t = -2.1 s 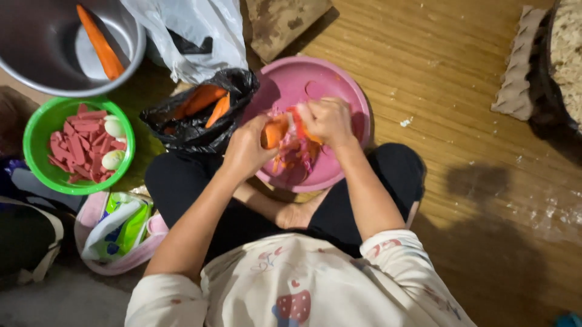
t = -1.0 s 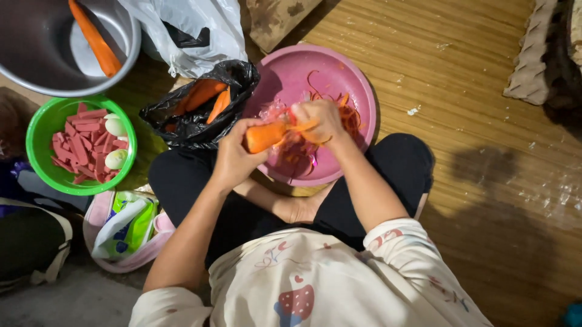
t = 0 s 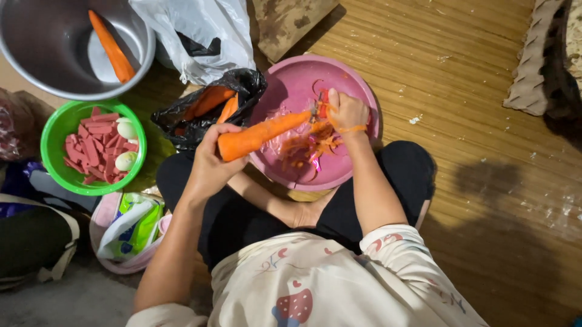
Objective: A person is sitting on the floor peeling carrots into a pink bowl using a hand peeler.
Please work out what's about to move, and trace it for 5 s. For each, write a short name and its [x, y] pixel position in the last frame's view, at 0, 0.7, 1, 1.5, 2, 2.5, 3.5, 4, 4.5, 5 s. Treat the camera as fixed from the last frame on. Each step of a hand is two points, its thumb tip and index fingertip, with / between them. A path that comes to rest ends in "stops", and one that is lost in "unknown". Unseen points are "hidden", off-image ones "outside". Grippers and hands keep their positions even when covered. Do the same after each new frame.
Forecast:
long orange carrot: [260, 134] [273, 135] [275, 138] [272, 137] [276, 140] [270, 130] [258, 132] [261, 131] [266, 135] [271, 137]
red hand peeler: [322, 109] [319, 115] [304, 122] [282, 138] [289, 130] [319, 110] [298, 119] [317, 116] [278, 135] [288, 136]
left hand: [250, 157]/[238, 130] [262, 153]/[264, 124] [275, 151]/[273, 131] [280, 151]/[276, 116] [280, 157]/[276, 127] [262, 156]/[256, 124] [253, 146]/[238, 126] [250, 142]/[240, 127] [272, 150]/[254, 107] [281, 152]/[272, 121]
right hand: [329, 91]/[338, 107] [324, 103]/[329, 113] [304, 111]/[315, 121] [281, 127]/[296, 131] [292, 119]/[305, 133] [324, 98]/[332, 114] [302, 106]/[311, 118] [308, 108]/[320, 121] [279, 127]/[293, 133] [287, 121]/[300, 133]

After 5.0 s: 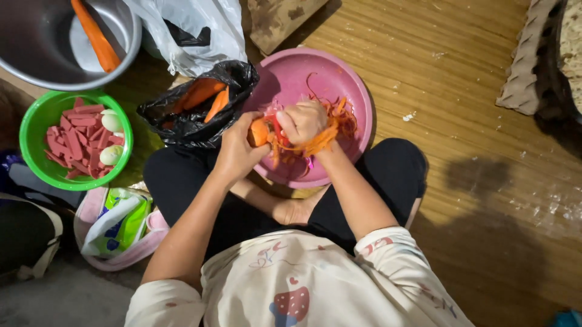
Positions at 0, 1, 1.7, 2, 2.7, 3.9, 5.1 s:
long orange carrot: [261, 132] [260, 128] [269, 127] [265, 134] [262, 132] [252, 133] [242, 134]
red hand peeler: [279, 131] [310, 110] [290, 124] [282, 136] [265, 138] [303, 113] [284, 118]
left hand: [272, 147]/[263, 115] [247, 149]/[246, 117] [268, 145]/[265, 114] [265, 148]/[264, 118] [264, 152]/[263, 120] [242, 152]/[229, 128] [230, 145]/[220, 137]
right hand: [278, 115]/[291, 129] [312, 98]/[324, 113] [288, 111]/[303, 122] [279, 115]/[290, 128] [265, 127]/[282, 133] [304, 99]/[316, 114] [279, 108]/[293, 119]

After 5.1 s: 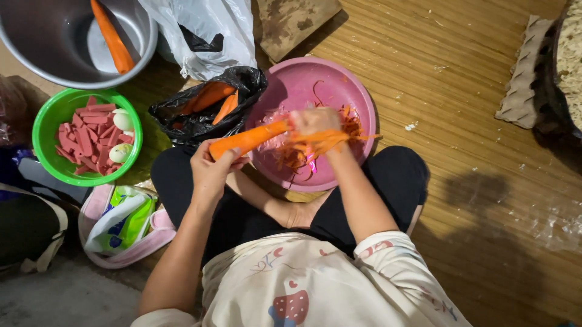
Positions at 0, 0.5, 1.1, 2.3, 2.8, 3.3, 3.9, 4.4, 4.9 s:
long orange carrot: [248, 139] [245, 142] [237, 139] [238, 130] [168, 91] [125, 55] [113, 49] stops
thick orange carrot: [210, 95] [210, 95] [210, 95] [210, 95] [210, 95] [210, 95] [198, 106] [199, 111] [267, 145]
red hand peeler: [292, 124] [299, 120] [309, 114] [292, 125] [296, 126] [303, 151] [308, 159] [333, 141] [296, 142]
left hand: [239, 148]/[229, 141] [232, 159]/[220, 143] [222, 160]/[210, 141] [213, 145]/[218, 145] [174, 110]/[147, 99] [111, 46]/[89, 45] [235, 94]/[231, 92] [199, 114]/[177, 89] [292, 160]/[287, 131]
right hand: [287, 114]/[300, 125] [300, 109]/[311, 123] [313, 101]/[322, 119] [295, 109]/[306, 127] [297, 110]/[311, 127] [291, 151]/[312, 161] [312, 157]/[315, 157] [317, 135]/[327, 140] [299, 126]/[307, 134]

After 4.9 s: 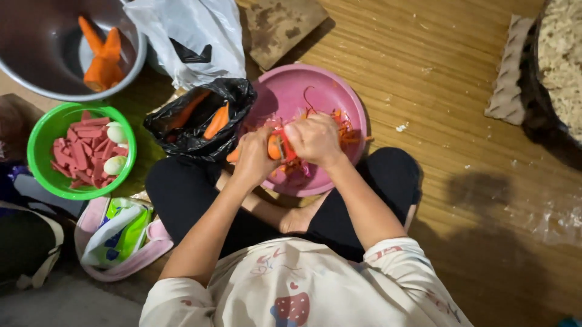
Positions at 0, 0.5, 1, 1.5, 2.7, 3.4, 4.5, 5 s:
red hand peeler: [286, 145] [303, 126] [307, 130] [295, 131] [306, 119] [288, 133] [292, 127] [278, 139]
left hand: [284, 163]/[277, 135] [273, 170]/[273, 140] [290, 169]/[286, 144] [278, 154]/[267, 130] [258, 163]/[245, 134] [266, 167]/[263, 134] [260, 164]/[250, 132] [258, 165]/[246, 138]
right hand: [288, 129]/[296, 137] [306, 112]/[316, 125] [304, 116]/[317, 130] [297, 118]/[309, 131] [309, 109]/[318, 124] [290, 124]/[302, 133] [293, 122]/[302, 133] [271, 125]/[291, 136]

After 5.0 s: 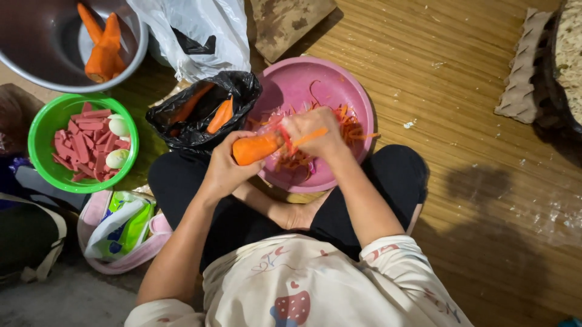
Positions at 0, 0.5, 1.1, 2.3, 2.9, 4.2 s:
red hand peeler: [286, 137] [288, 137] [278, 148] [274, 146] [283, 140] [274, 145]
left hand: [265, 164]/[253, 136] [263, 157]/[251, 136] [272, 160]/[259, 122] [269, 163]/[260, 136] [260, 154]/[250, 136] [276, 157]/[269, 128]
right hand: [279, 123]/[299, 135] [286, 118]/[303, 133] [276, 131]/[292, 140] [276, 134]/[286, 141] [286, 128]/[295, 135] [272, 130]/[288, 138]

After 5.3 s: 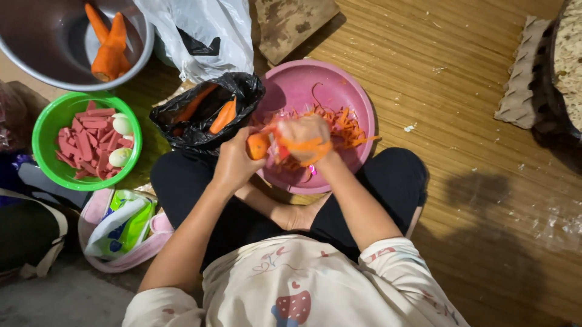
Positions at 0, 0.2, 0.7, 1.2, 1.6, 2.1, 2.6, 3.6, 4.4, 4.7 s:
thick orange carrot: [260, 144] [262, 149] [268, 146] [256, 142] [269, 143] [268, 144] [258, 130] [268, 141] [263, 141] [255, 145]
red hand peeler: [280, 143] [274, 146] [289, 131] [278, 143] [295, 133] [307, 129] [303, 119] [308, 124] [306, 124] [275, 137]
left hand: [268, 157]/[258, 128] [269, 163]/[259, 132] [274, 161]/[265, 130] [265, 153]/[257, 128] [271, 159]/[267, 127] [271, 168]/[263, 131] [260, 150]/[240, 124] [270, 159]/[256, 131] [261, 161]/[251, 130] [263, 158]/[256, 127]
right hand: [280, 133]/[288, 135] [274, 133]/[287, 143] [286, 131]/[298, 136] [276, 128]/[291, 138] [294, 118]/[306, 131] [306, 116]/[314, 124] [307, 105]/[315, 122] [310, 114]/[318, 124] [306, 109]/[312, 127] [273, 149]/[284, 140]

